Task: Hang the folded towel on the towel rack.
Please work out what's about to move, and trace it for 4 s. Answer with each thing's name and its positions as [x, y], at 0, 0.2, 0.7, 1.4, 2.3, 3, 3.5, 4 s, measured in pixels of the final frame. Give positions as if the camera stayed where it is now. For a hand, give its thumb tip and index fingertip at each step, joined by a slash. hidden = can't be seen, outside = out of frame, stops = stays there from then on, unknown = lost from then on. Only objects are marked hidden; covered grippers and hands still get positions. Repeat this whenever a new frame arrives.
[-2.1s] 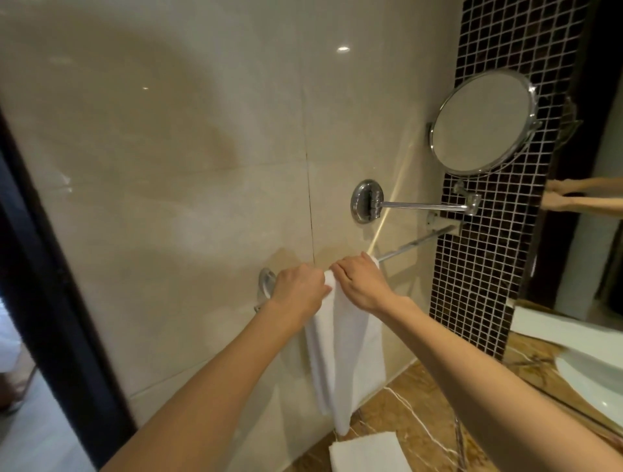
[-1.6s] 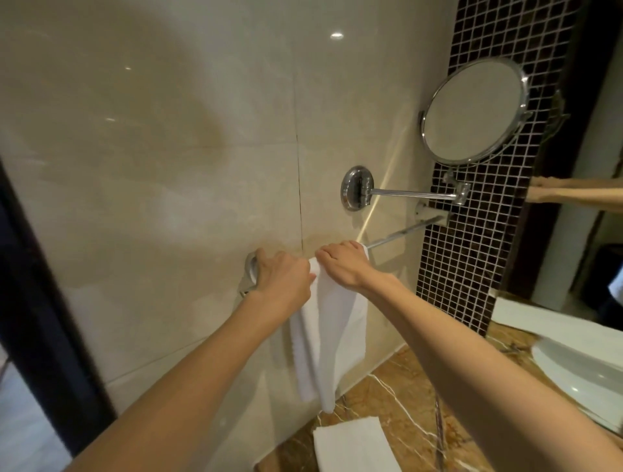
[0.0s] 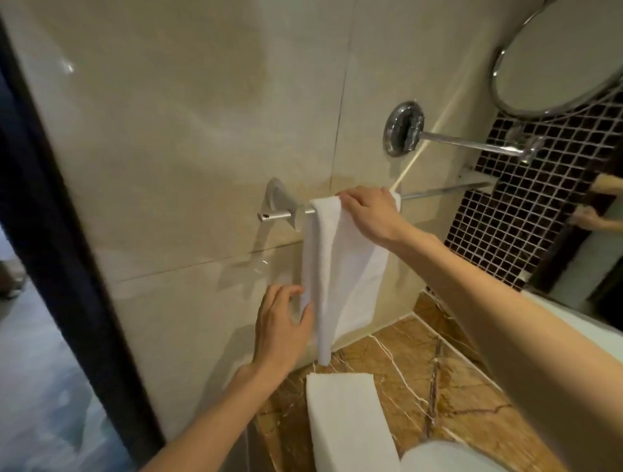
left hand: [309, 302]/[304, 290] [321, 328]/[307, 312] [320, 338]/[313, 342] [320, 352]/[316, 356] [319, 353]/[313, 346] [319, 355]/[314, 353] [313, 353]/[308, 346] [317, 350]/[318, 347]
right hand: [345, 191]/[339, 205] [344, 190]/[336, 203] [344, 188]/[340, 203] [344, 189]/[342, 203] [343, 190]/[347, 197] [345, 190]/[349, 197] [344, 190]/[347, 199] [349, 190]/[355, 198]

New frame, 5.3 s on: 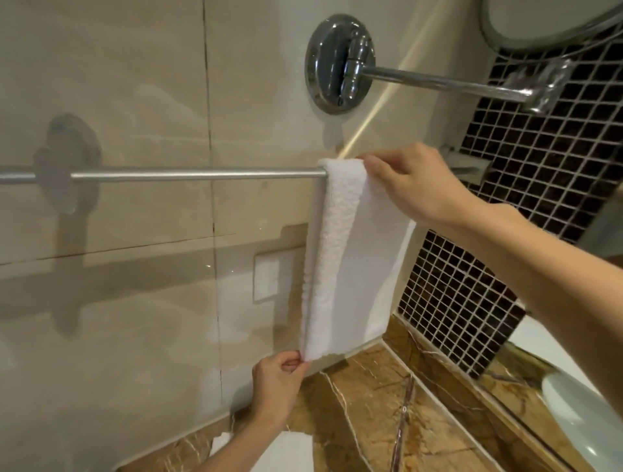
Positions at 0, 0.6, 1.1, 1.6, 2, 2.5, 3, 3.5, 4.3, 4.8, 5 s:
white folded towel: [355, 255] [404, 247] [412, 242] [409, 244] [415, 257] stops
white folded towel: [282, 455] [282, 455] [282, 455] [282, 455] [282, 455] [282, 455] [282, 455] [282, 455] outside outside outside
left hand: [313, 363]/[311, 359] [363, 343]/[361, 341] [369, 336]/[368, 336] [361, 334]/[359, 326] [366, 349]/[350, 316] outside/[265, 419] outside outside outside outside outside
right hand: [368, 152]/[371, 166] [429, 155]/[426, 179] [436, 160]/[433, 175] [439, 155]/[429, 146] [429, 227]/[426, 183] outside/[395, 397] outside outside outside outside outside

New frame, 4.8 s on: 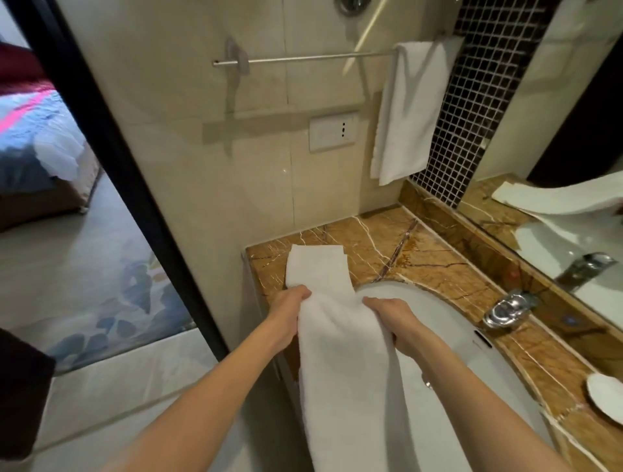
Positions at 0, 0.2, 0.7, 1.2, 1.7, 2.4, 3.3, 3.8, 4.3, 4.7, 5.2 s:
white folded towel: [346, 341] [346, 324] [331, 245] [319, 133] outside [312, 21] [305, 118] [304, 124] [301, 135] stops
left hand: [310, 296]/[315, 292] [312, 271]/[315, 264] [291, 153]/[288, 152] outside outside outside [272, 44]/[273, 63] [285, 50]/[285, 55] [286, 102]/[289, 95] [279, 154]/[266, 139] [298, 212]/[292, 206]
right hand: [360, 301]/[360, 311] [369, 270]/[364, 280] [375, 148]/[371, 160] outside outside outside [340, 53]/[328, 49] [299, 51]/[293, 57] [300, 59]/[297, 69] [300, 59]/[294, 67] [295, 53]/[284, 60]

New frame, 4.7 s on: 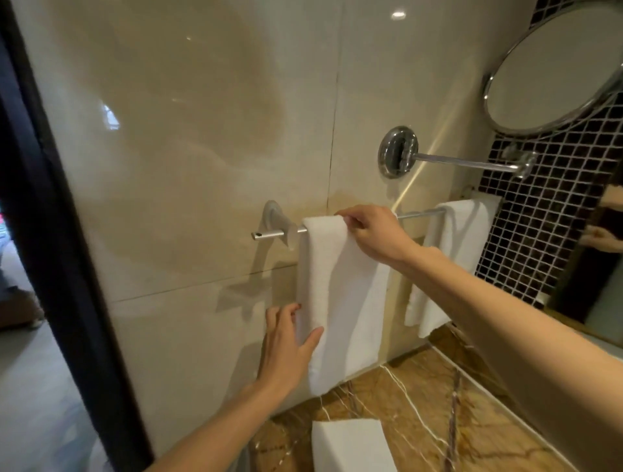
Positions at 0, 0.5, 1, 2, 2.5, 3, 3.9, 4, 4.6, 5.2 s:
white folded towel: [343, 302] [339, 295] [336, 285] [331, 291] [332, 292] [333, 292] stops
left hand: [319, 325]/[299, 303] [332, 390]/[320, 374] [318, 382]/[314, 390] [314, 378]/[314, 388] [316, 383]/[302, 380] [319, 392]/[300, 385] [318, 391]/[307, 372] [321, 393]/[313, 377] [319, 391]/[314, 384] [321, 387]/[314, 384]
right hand: [350, 221]/[340, 225] [346, 215]/[329, 219] [347, 213]/[331, 217] [326, 214]/[321, 220] [328, 222]/[324, 213] [330, 220]/[324, 214] [331, 219]/[326, 212] [330, 218]/[325, 212] [328, 214]/[332, 225] [331, 211]/[330, 220]

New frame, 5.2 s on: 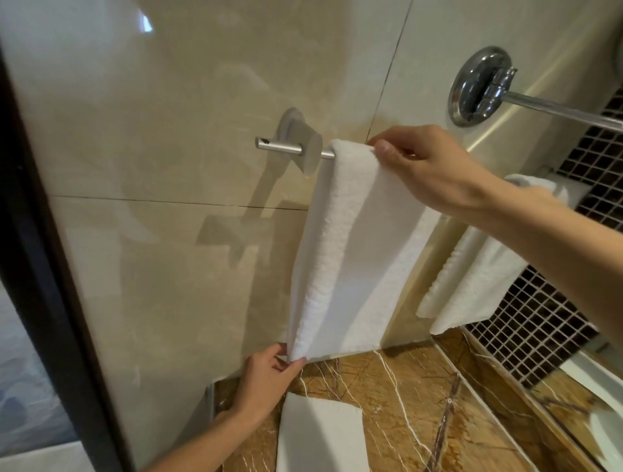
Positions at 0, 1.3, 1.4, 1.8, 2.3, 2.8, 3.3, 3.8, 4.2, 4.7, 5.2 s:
white folded towel: [355, 253] [364, 250] [368, 250] [395, 253] [426, 250] [436, 251] [434, 254] [442, 266] stops
left hand: [305, 361]/[299, 356] [310, 358]/[311, 357] [314, 358]/[313, 358] [334, 354]/[332, 356] [366, 348]/[364, 351] [375, 349]/[373, 351] [376, 339]/[368, 325] [352, 335]/[349, 312] [361, 445]/[358, 393] outside outside
right hand: [375, 139]/[368, 156] [399, 144]/[428, 173] [404, 145]/[431, 174] [431, 150]/[457, 178] [466, 157]/[481, 184] [480, 160]/[488, 182] [479, 167]/[465, 171] [468, 292]/[477, 243] outside/[510, 390] outside outside

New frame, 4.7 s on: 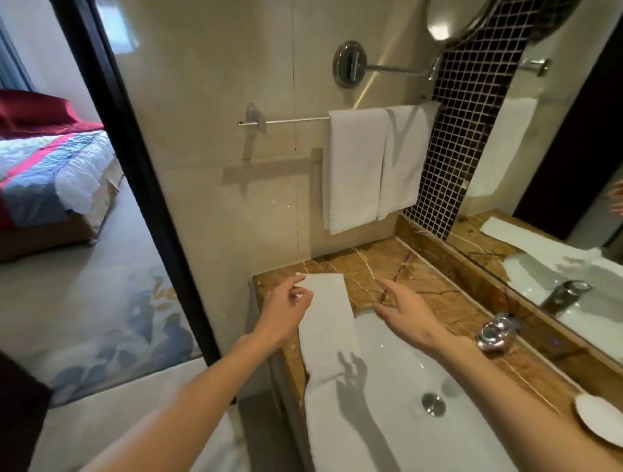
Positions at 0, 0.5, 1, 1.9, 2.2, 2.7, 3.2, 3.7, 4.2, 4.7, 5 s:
white folded towel: [336, 380] [336, 380] [336, 387] [342, 363] [339, 339] [329, 252] [330, 193] [320, 153] [310, 153] [307, 143] [311, 121]
left hand: [310, 290]/[305, 274] [321, 368]/[301, 346] [318, 374]/[311, 362] [309, 323]/[305, 311] [297, 287]/[293, 273] [276, 184]/[275, 166] [268, 112]/[272, 91] [267, 84]/[274, 67] [271, 91]/[277, 87] [268, 85]/[277, 86] [274, 50]/[283, 47]
right hand: [372, 303]/[375, 275] [377, 371]/[379, 350] [357, 384]/[370, 371] [367, 321]/[360, 330] [364, 281]/[357, 295] [361, 171]/[365, 189] [362, 90]/[363, 108] [345, 73]/[338, 83] [334, 97]/[334, 106] [330, 94]/[326, 104] [344, 59]/[335, 66]

